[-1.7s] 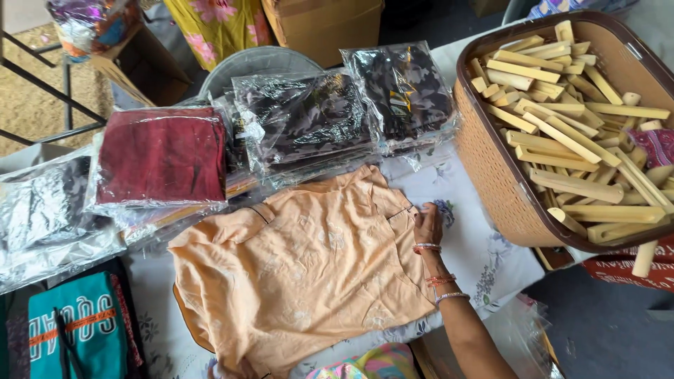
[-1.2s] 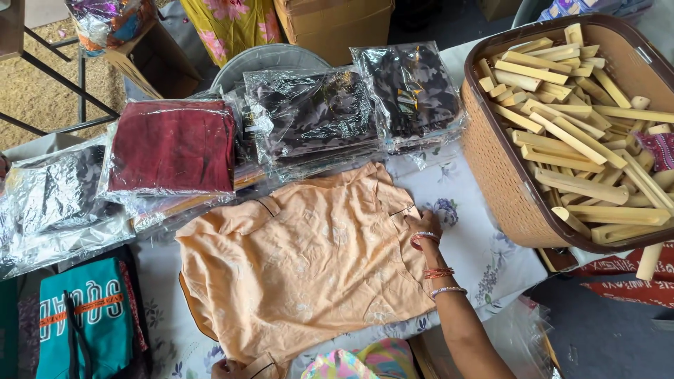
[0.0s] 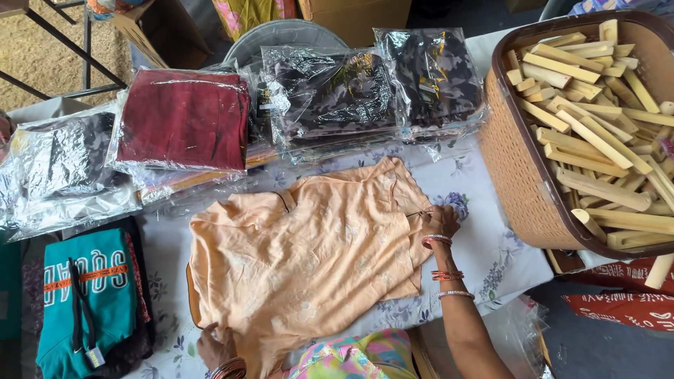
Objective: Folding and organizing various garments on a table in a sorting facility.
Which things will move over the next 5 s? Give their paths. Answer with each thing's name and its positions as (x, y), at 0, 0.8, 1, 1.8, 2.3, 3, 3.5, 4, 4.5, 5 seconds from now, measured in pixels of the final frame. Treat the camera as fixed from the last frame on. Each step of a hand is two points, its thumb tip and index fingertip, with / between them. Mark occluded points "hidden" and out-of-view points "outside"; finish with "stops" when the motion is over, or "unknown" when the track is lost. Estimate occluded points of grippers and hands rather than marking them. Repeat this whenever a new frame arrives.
peach floral shirt: (305, 258) (307, 249) (304, 251) (313, 258) (314, 255) (317, 256) (319, 257) (322, 254) (323, 251) (318, 248)
left hand: (225, 327)/(210, 325) (241, 339)/(233, 342) (237, 337)/(230, 339) (260, 346)/(232, 342) (247, 344)/(217, 338) (260, 317)/(249, 307) (264, 313)/(254, 301) (265, 313)/(255, 299) (253, 270)/(244, 261) (269, 269)/(253, 247)
right hand: (424, 214)/(431, 207) (413, 278)/(419, 274) (442, 290)/(446, 288) (464, 301)/(465, 297) (448, 284)/(452, 274) (434, 223)/(442, 228) (413, 194)/(415, 189) (406, 164)/(412, 164) (363, 189)/(364, 183) (362, 183)/(369, 163)

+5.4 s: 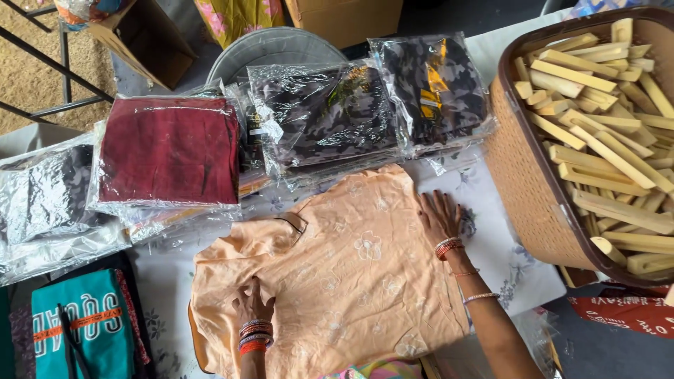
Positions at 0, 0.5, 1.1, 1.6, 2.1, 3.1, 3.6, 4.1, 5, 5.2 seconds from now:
peach floral shirt: (332, 277) (326, 275) (322, 279) (319, 280) (338, 288) (336, 288) (332, 289) (333, 285) (348, 282) (345, 281)
left hand: (273, 300)/(255, 276) (274, 294)/(255, 273) (306, 347)/(299, 326) (304, 358)/(301, 340) outside (221, 352)/(212, 365) (204, 361)/(180, 366) (217, 348)/(216, 364) (313, 346)/(303, 323) (305, 347)/(298, 322)
right hand: (419, 214)/(424, 194) (428, 215)/(433, 216) (441, 282)/(450, 287) (451, 294)/(458, 295) (418, 331)/(425, 301) (419, 325)/(421, 298) (422, 328)/(422, 302) (421, 327)/(422, 301) (338, 324)/(333, 314) (341, 326)/(336, 317)

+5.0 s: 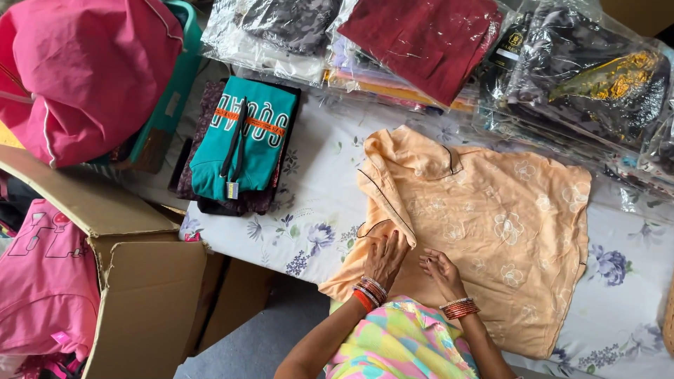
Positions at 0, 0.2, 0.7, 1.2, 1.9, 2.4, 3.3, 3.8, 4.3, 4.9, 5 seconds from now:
peach floral shirt: (465, 234) (463, 231) (464, 232) (464, 231) (464, 232) (460, 230) (447, 233) (444, 229) stops
left hand: (399, 261)/(406, 238) (393, 258)/(403, 234) (386, 236)/(378, 214) (375, 236)/(374, 231) (378, 228)/(367, 213) (329, 218)/(328, 208) (316, 182)/(306, 169) (347, 149)/(339, 145) (345, 143)/(341, 139) (404, 211)/(397, 180) (404, 212)/(399, 182)
right hand: (428, 261)/(425, 250) (428, 264)/(424, 254) (426, 266)/(423, 258) (409, 229)/(414, 226) (395, 210)/(387, 212) (397, 219)/(383, 218) (500, 283)/(526, 270) (508, 291)/(534, 280) stops

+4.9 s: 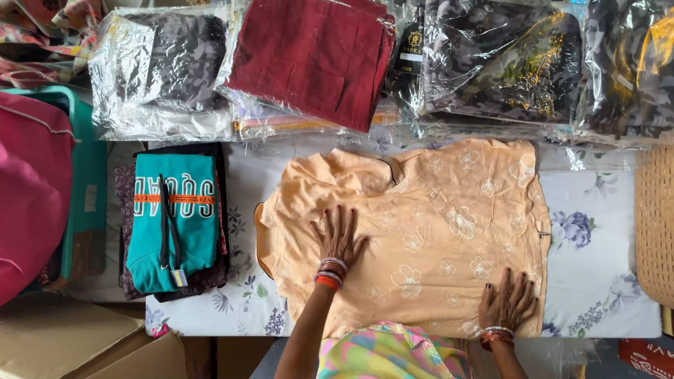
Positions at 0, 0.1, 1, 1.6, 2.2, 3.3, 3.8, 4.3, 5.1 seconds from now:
peach floral shirt: (405, 242) (406, 240) (399, 239) (396, 233) (399, 232) (392, 222) (399, 215) stops
left hand: (367, 234)/(349, 206) (367, 235)/(353, 207) (323, 185)/(311, 175) (327, 158)/(322, 147) (324, 147)/(324, 147) (341, 192)/(328, 173) (333, 180)/(300, 150) (375, 200)/(359, 173) (371, 227)/(359, 200)
right hand: (487, 285)/(508, 267) (488, 286)/(509, 268) (504, 202)/(530, 182) (464, 162)/(482, 138) (385, 177)/(381, 152) (371, 187)/(373, 159) (510, 150)/(533, 133) (436, 189)/(460, 169) (517, 196)/(544, 188)

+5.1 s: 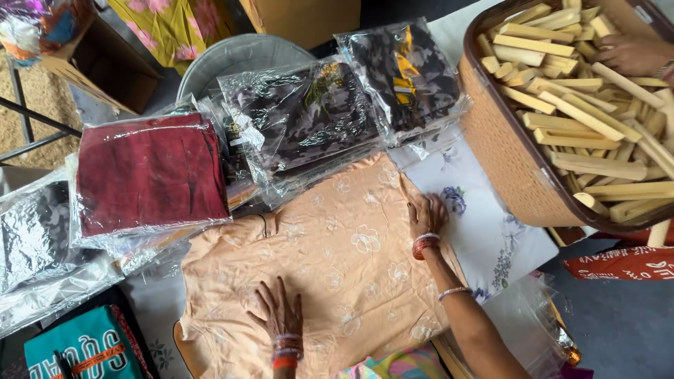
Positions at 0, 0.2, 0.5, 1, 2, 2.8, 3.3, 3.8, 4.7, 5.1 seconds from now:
peach floral shirt: (321, 276) (319, 275) (320, 275) (320, 277) (318, 278) (317, 271) (323, 281) (334, 283) stops
left hand: (300, 296)/(278, 277) (321, 312)/(301, 292) (332, 325)/(313, 304) (335, 328)/(317, 306) (286, 294)/(244, 275) (285, 285)/(244, 269) (350, 333)/(335, 311) outside outside outside
right hand: (403, 207)/(418, 191) (410, 209)/(421, 203) (411, 206)/(419, 206) (401, 211)/(411, 197) (381, 180)/(391, 156) (414, 238)/(423, 212) (357, 316)/(356, 285) (431, 282)/(438, 253) (410, 288)/(423, 260) (388, 308)/(391, 278)

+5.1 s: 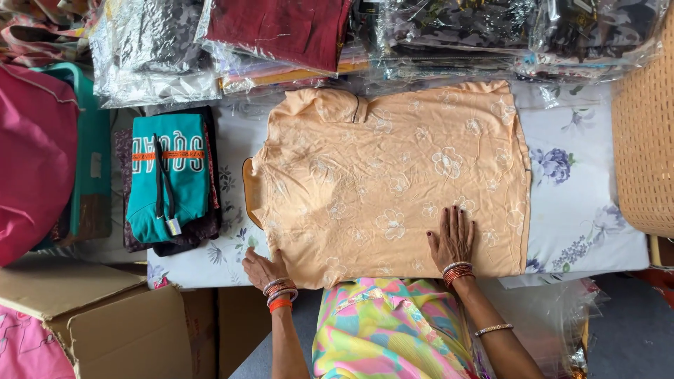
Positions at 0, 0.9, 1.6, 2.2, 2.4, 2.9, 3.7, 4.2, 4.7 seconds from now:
peach floral shirt: (392, 185) (379, 180) (383, 190) (381, 186) (388, 187) (385, 185) (392, 163) (390, 164) (385, 160)
left hand: (278, 250)/(255, 252) (330, 243)/(317, 219) (311, 292)/(298, 279) (327, 294)/(322, 288) (317, 295)/(315, 294) (301, 298)/(289, 265) (272, 146)/(252, 135) (267, 216)/(260, 210) (274, 223)/(268, 222)
right hand: (429, 232)/(446, 208) (491, 229)/(517, 208) (532, 260)/(558, 271) (512, 273)/(545, 271) (506, 279)/(534, 273) (513, 259)/(514, 240) (507, 175)/(508, 170) (514, 189)/(530, 182) (516, 221)/(524, 215)

